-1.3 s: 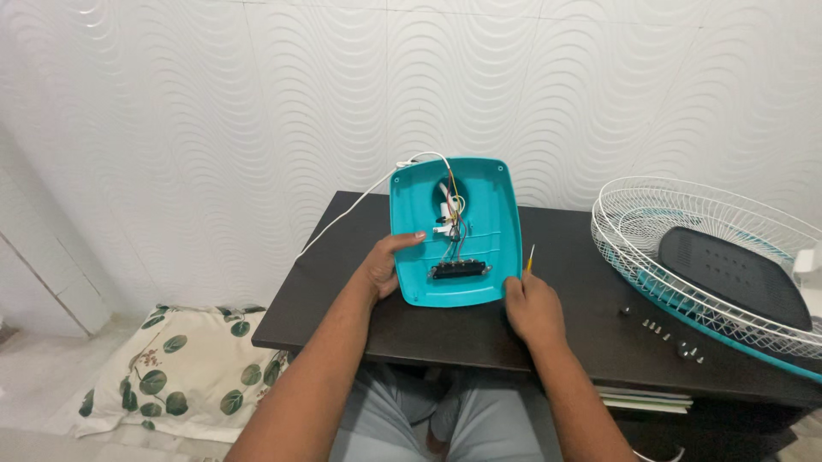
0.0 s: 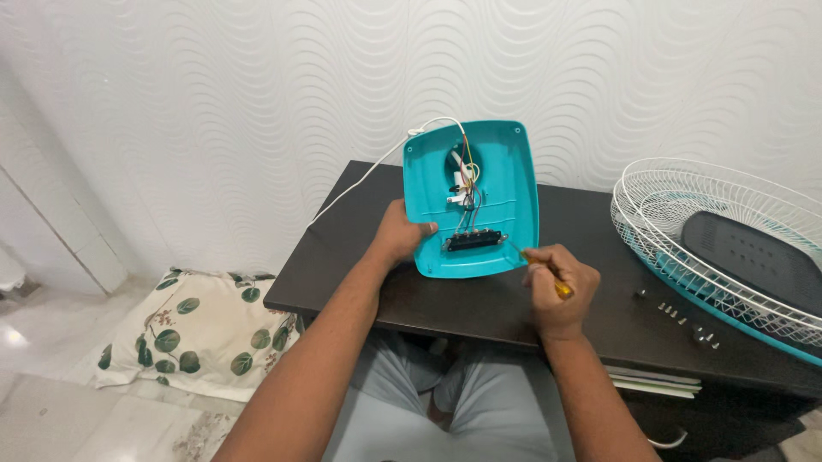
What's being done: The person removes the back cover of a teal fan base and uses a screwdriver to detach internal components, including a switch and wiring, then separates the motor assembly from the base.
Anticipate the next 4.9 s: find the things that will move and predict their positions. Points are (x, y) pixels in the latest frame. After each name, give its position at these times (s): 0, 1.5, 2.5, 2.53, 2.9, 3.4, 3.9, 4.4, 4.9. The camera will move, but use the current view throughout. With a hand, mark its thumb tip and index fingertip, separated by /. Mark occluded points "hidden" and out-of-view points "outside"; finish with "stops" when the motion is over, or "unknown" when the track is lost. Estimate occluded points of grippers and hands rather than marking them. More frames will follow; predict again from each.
small silver screw: (505, 237) (505, 237) (505, 237) (505, 237) (521, 235) stops
right hand: (542, 266)/(527, 256) (549, 258)/(531, 257) (534, 258)/(527, 251) (535, 257)/(527, 251) (549, 255)/(535, 250) (539, 258)/(532, 248) (543, 250)/(534, 240) (539, 254)/(538, 248) (541, 254)/(534, 251)

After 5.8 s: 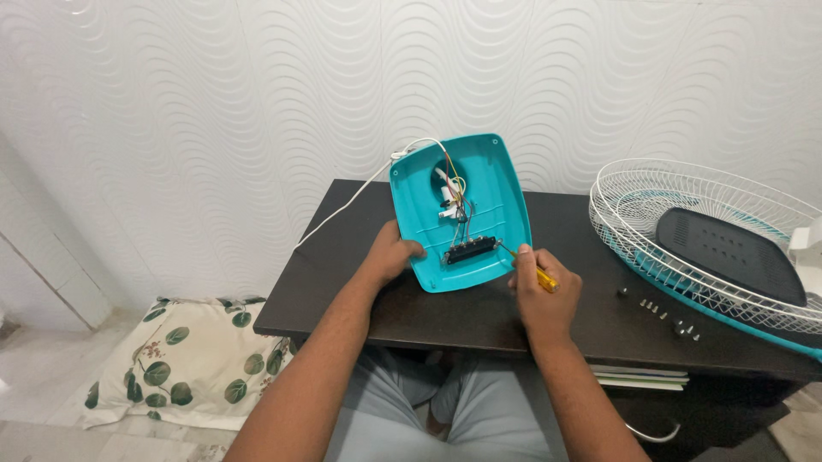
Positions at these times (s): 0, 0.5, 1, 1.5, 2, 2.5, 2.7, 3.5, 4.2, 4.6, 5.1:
right hand: (523, 249)/(515, 267) (506, 262)/(510, 275) (508, 259)/(524, 262) (507, 271)/(514, 263) (516, 270)/(517, 248) (513, 270)/(519, 265) (514, 271)/(519, 263) (510, 276)/(513, 268) (518, 267)/(519, 271) (514, 270)/(516, 275) (516, 269)/(521, 263)

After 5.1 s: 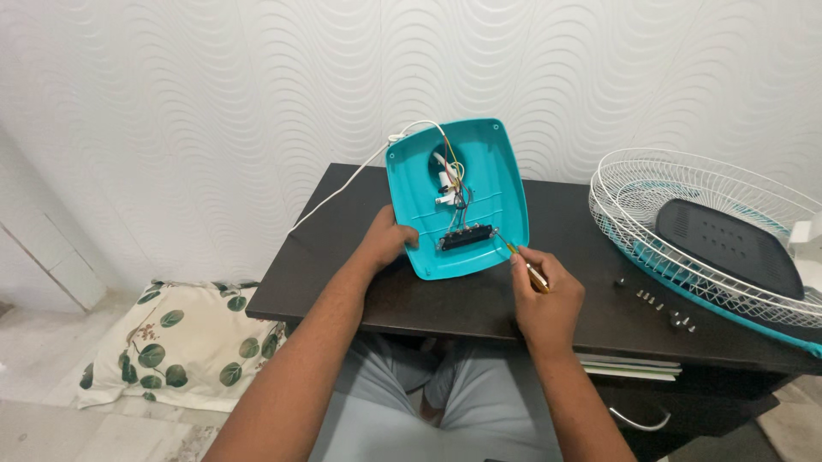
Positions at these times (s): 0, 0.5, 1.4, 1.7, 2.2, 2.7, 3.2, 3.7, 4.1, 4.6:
right hand: (516, 256)/(521, 250) (505, 260)/(513, 246) (508, 250)/(518, 255) (508, 257)/(517, 241) (510, 251)/(521, 252) (506, 250)/(520, 257) (509, 249)/(526, 252) (497, 255)/(512, 238) (515, 257)/(525, 252) (515, 245)/(526, 259)

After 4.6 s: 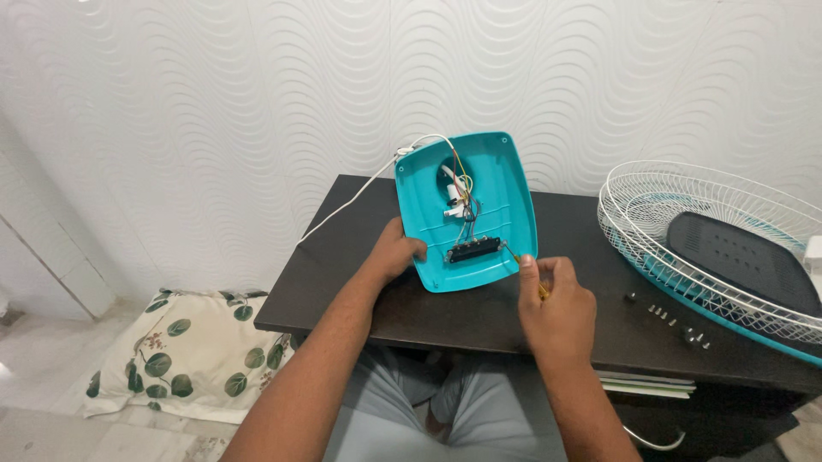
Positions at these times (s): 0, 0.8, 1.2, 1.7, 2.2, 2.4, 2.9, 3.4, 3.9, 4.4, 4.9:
yellow-handled screwdriver: (525, 271) (526, 274) (530, 269) (571, 255) (515, 250) (514, 251) (507, 252) stops
right hand: (524, 260)/(535, 273) (519, 266)/(531, 271) (523, 265)/(532, 262) (564, 261)/(584, 238) (498, 240)/(514, 245) (501, 244)/(513, 249) (502, 253)/(509, 244) (503, 253)/(510, 248) (503, 253)/(513, 242) (503, 259)/(507, 243) (507, 260)/(508, 246)

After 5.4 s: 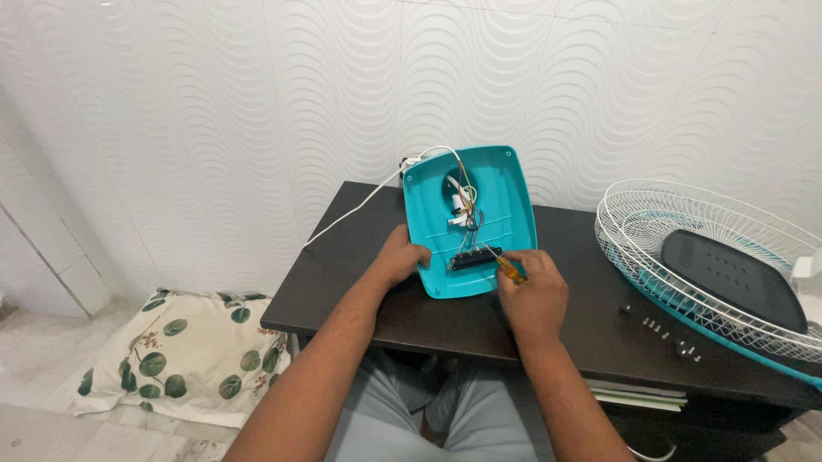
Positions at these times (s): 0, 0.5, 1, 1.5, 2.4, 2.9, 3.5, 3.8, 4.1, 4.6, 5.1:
yellow-handled screwdriver: (506, 266) (524, 271) (645, 349) (740, 376) (715, 370) (713, 367) (710, 369) (717, 369) (719, 379) (596, 318) (519, 246)
left hand: (425, 257)/(429, 249) (425, 253)/(425, 240) (419, 254)/(422, 240) (420, 253)/(426, 244) (420, 253)/(423, 244) (421, 253)/(424, 244) (421, 253)/(425, 244) (422, 253)/(424, 241) (421, 252)/(425, 239) (418, 252)/(424, 243) (423, 257)/(432, 229)
right hand: (503, 268)/(509, 258) (518, 270)/(526, 262) (634, 339)/(640, 331) (713, 371)/(721, 367) (689, 362)/(701, 360) (696, 360)/(708, 362) (692, 362)/(708, 356) (696, 365)/(712, 356) (694, 363)/(715, 355) (580, 306)/(586, 311) (503, 236)/(521, 218)

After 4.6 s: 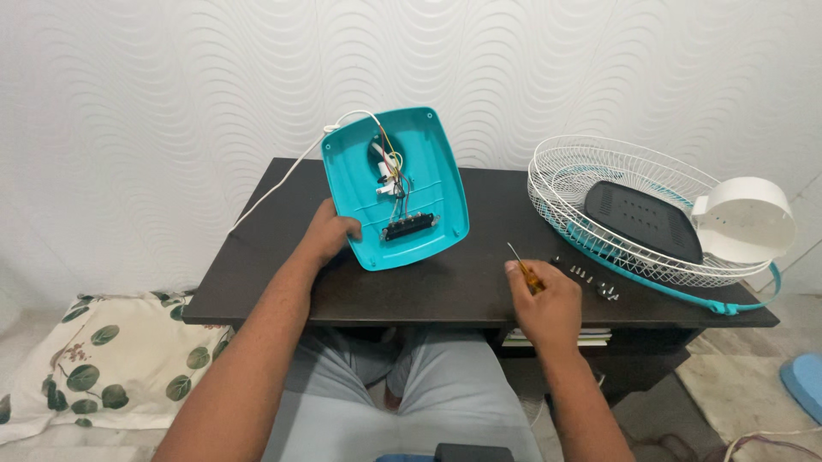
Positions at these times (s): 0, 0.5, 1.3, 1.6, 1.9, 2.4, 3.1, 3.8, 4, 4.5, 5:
teal fan base: (396, 189) (398, 201) (407, 198) stops
yellow-handled screwdriver: (527, 272) (447, 211) (443, 228) (449, 229) (452, 228) (456, 232) (463, 234) (460, 235) stops
black push-button switch block: (408, 226) (408, 226) (421, 237) (422, 239) (425, 239) (427, 242) (440, 216) (440, 219) (437, 223) stops
left hand: (355, 230)/(360, 220) (359, 234)/(367, 205) (372, 250)/(384, 218) (372, 249)/(382, 215) (373, 249)/(381, 215) (374, 248)/(382, 216) (387, 253)/(396, 220) (392, 252)/(396, 220) stops
right hand: (511, 263)/(518, 267) (430, 202)/(446, 183) (424, 227)/(433, 218) (425, 223)/(447, 215) (433, 219)/(461, 213) (437, 218)/(452, 224) (432, 225)/(453, 219) (430, 225)/(454, 209) (425, 227)/(449, 213) (434, 225)/(451, 205) (440, 226)/(451, 204)

